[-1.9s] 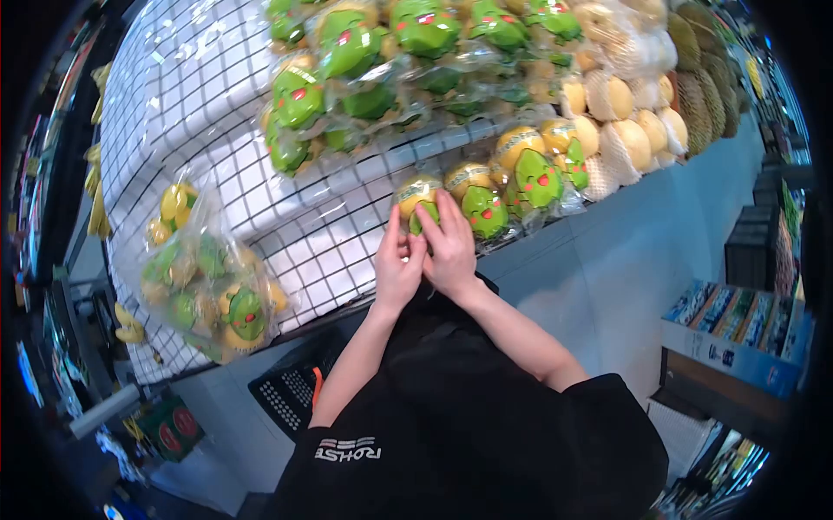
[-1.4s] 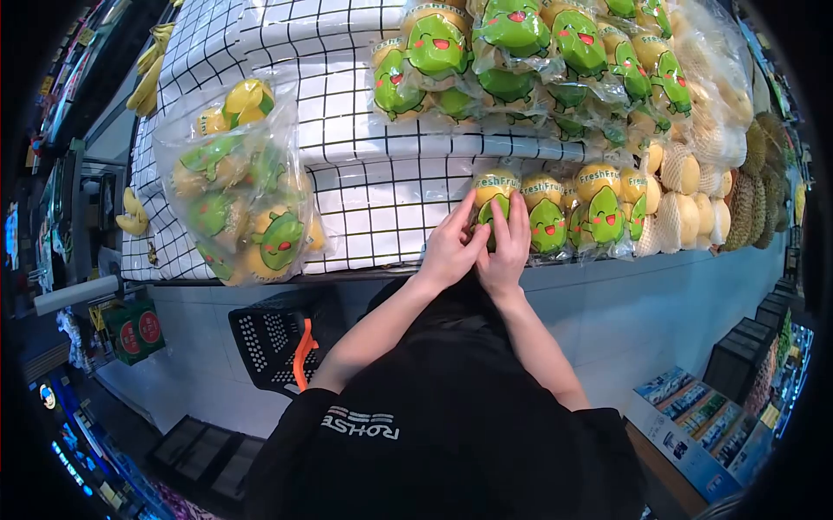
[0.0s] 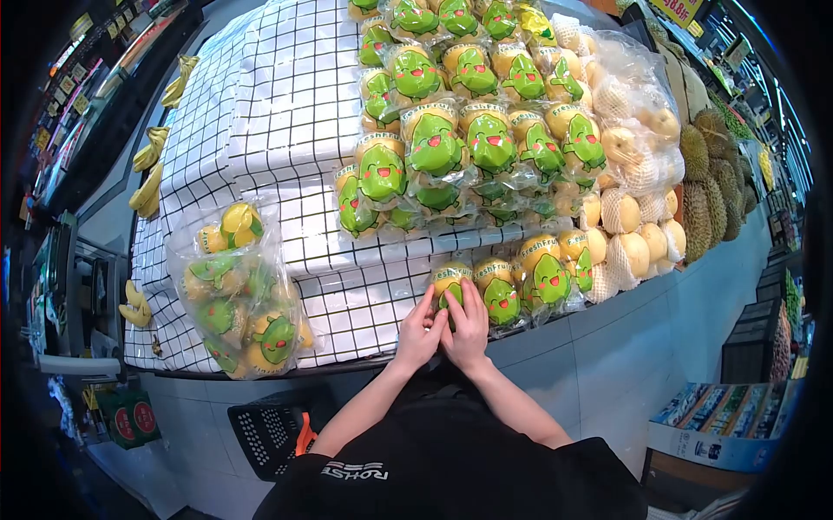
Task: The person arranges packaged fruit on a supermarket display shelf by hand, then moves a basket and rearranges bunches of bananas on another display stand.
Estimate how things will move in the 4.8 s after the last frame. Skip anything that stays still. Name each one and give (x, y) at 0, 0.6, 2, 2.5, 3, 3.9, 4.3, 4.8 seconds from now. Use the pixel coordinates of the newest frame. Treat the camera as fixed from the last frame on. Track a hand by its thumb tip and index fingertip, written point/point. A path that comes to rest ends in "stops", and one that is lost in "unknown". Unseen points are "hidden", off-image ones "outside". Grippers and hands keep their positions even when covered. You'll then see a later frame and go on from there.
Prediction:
left hand: (444, 313)/(432, 286) (445, 313)/(431, 286) (445, 312)/(432, 283) (448, 314)/(433, 283) (446, 310)/(433, 287) (451, 312)/(435, 290) (451, 313)/(434, 296) (444, 316)/(434, 304)

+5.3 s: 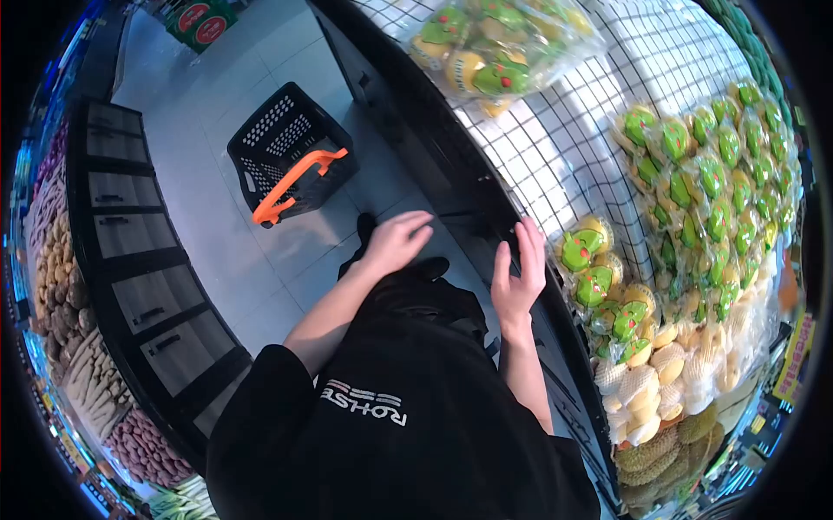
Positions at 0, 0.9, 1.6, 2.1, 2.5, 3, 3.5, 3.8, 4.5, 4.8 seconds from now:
black shopping basket with orange handle: (289, 153) (291, 155) (279, 122) (273, 106) (268, 83) (272, 61) (281, 42) (287, 35) (319, 2) outside
left hand: (428, 231)/(428, 218) (266, 185)/(269, 199) (234, 146)/(233, 155) (224, 119)/(223, 129) (217, 92)/(216, 101) (211, 67)/(209, 75) (215, 37)/(212, 43) (223, 25)/(218, 31) outside outside
right hand: (504, 244)/(518, 223) (300, 181)/(301, 176) (253, 151)/(262, 145) (241, 121)/(250, 118) (219, 95)/(234, 91) (218, 59)/(228, 66) (224, 32)/(230, 40) (231, 22)/(236, 30) outside outside

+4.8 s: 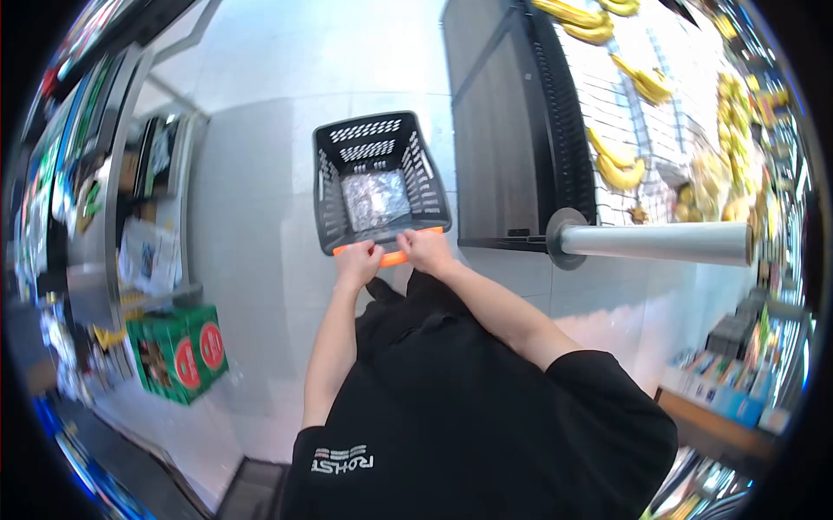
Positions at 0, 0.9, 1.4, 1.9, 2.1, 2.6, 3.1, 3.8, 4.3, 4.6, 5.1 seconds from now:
black shopping basket with orange handle: (379, 186) (384, 79) (383, 48) (385, 26) (389, 22) (407, 14) (426, 16) (428, 8) (436, 2) stops
left hand: (379, 246)/(373, 253) (358, 103)/(350, 112) (360, 53)/(352, 63) (376, 32)/(364, 36) (379, 26)/(367, 29) (383, 11)/(370, 13) (436, 11)/(424, 12) (437, 3)/(427, 2) outside (562, 10)/(570, 15) (576, 22)/(583, 26)
right hand: (399, 236)/(409, 243) (377, 94)/(385, 106) (380, 52)/(386, 64) (391, 24)/(405, 25) (393, 20)/(410, 20) (405, 9)/(411, 10) (464, 10)/(465, 14) outside outside (580, 23)/(582, 29) (579, 31)/(602, 53)

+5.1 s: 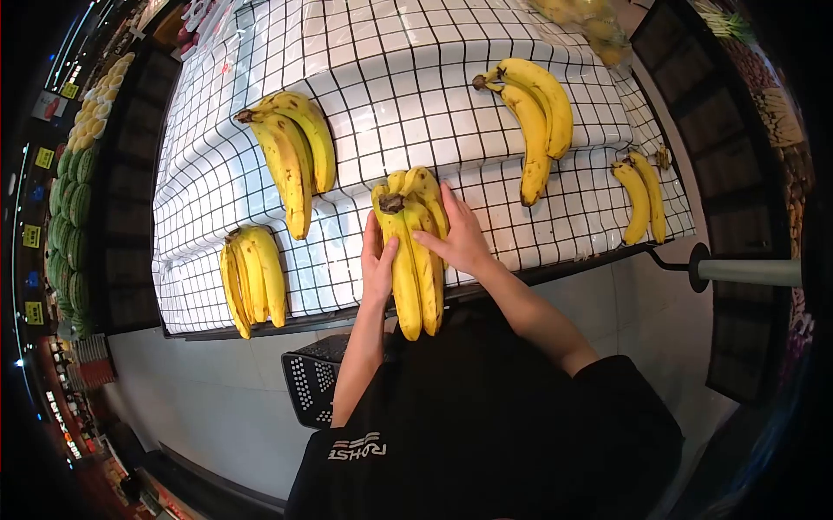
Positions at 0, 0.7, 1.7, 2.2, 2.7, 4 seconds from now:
bunch of long yellow bananas: (411, 247) (415, 260) (411, 270) (406, 264) (407, 266) (432, 275)
left hand: (394, 236)/(372, 209) (383, 238)/(376, 218) (371, 250)/(377, 221) (371, 253)/(380, 215) (373, 260)/(373, 211) (404, 255)/(428, 243)
right hand: (419, 233)/(448, 181) (422, 217)/(429, 194) (426, 216)/(418, 198) (413, 239)/(434, 178) (414, 248)/(440, 175) (445, 245)/(441, 222)

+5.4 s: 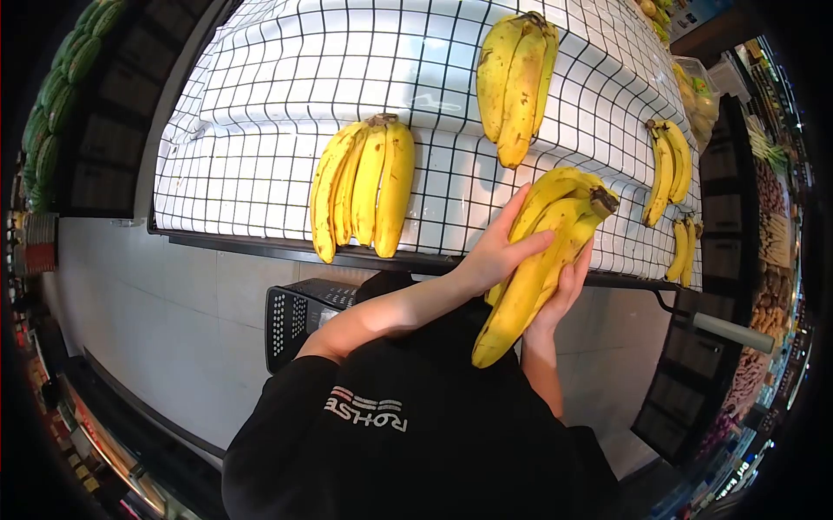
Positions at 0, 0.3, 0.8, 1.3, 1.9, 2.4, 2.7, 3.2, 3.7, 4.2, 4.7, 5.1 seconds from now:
bunch of long yellow bananas: (544, 257) (483, 223) (286, 108) (273, 75) (272, 73) (277, 75) (274, 81) stops
left hand: (548, 234)/(533, 187) (460, 197)/(456, 137) (261, 74)/(293, 70) (256, 47)/(278, 41) (257, 46)/(268, 38) (252, 50)/(263, 46) (221, 129)/(234, 117) (327, 206)/(313, 188) (334, 220)/(308, 203) (334, 222)/(305, 206) (334, 223)/(307, 204) (330, 202)/(315, 181)
right hand: (569, 263)/(588, 231) (508, 239)/(549, 177) (300, 89)/(347, 63) (283, 65)/(331, 33) (279, 63)/(322, 32) (318, 114)/(325, 96) (439, 199)/(437, 191) (424, 220)/(425, 207) (419, 226)/(420, 212) (414, 232)/(412, 217) (414, 231)/(413, 215) (395, 206)/(407, 182)

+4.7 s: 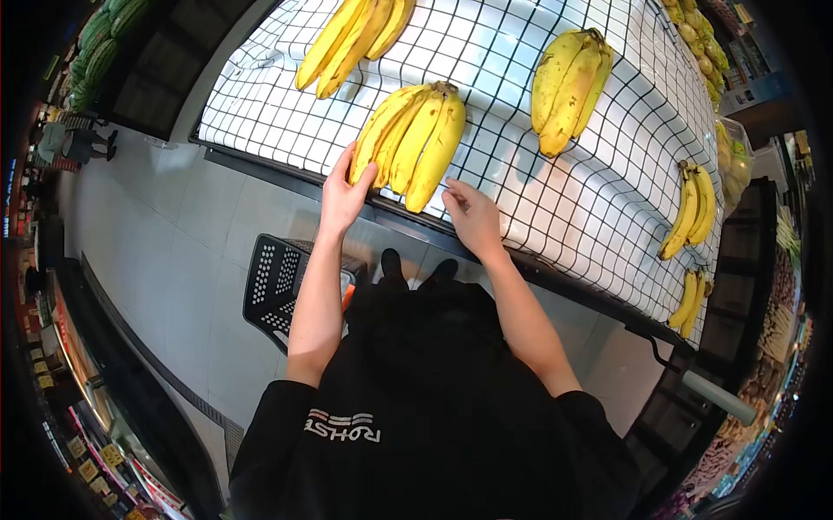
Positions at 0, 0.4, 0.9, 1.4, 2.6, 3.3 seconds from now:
wide bunch of golden bananas: (410, 142) (409, 143) (407, 142) (407, 140) (322, 166) (274, 186)
left hand: (374, 166)/(354, 145) (377, 146)/(367, 127) (379, 145)/(373, 122) (377, 149)/(372, 120) (280, 182)/(289, 144) (243, 201)/(258, 177)
right hand: (445, 195)/(449, 182) (435, 166)/(451, 150) (427, 159)/(446, 145) (424, 155)/(451, 141) (357, 164)/(384, 121) (288, 197)/(319, 143)

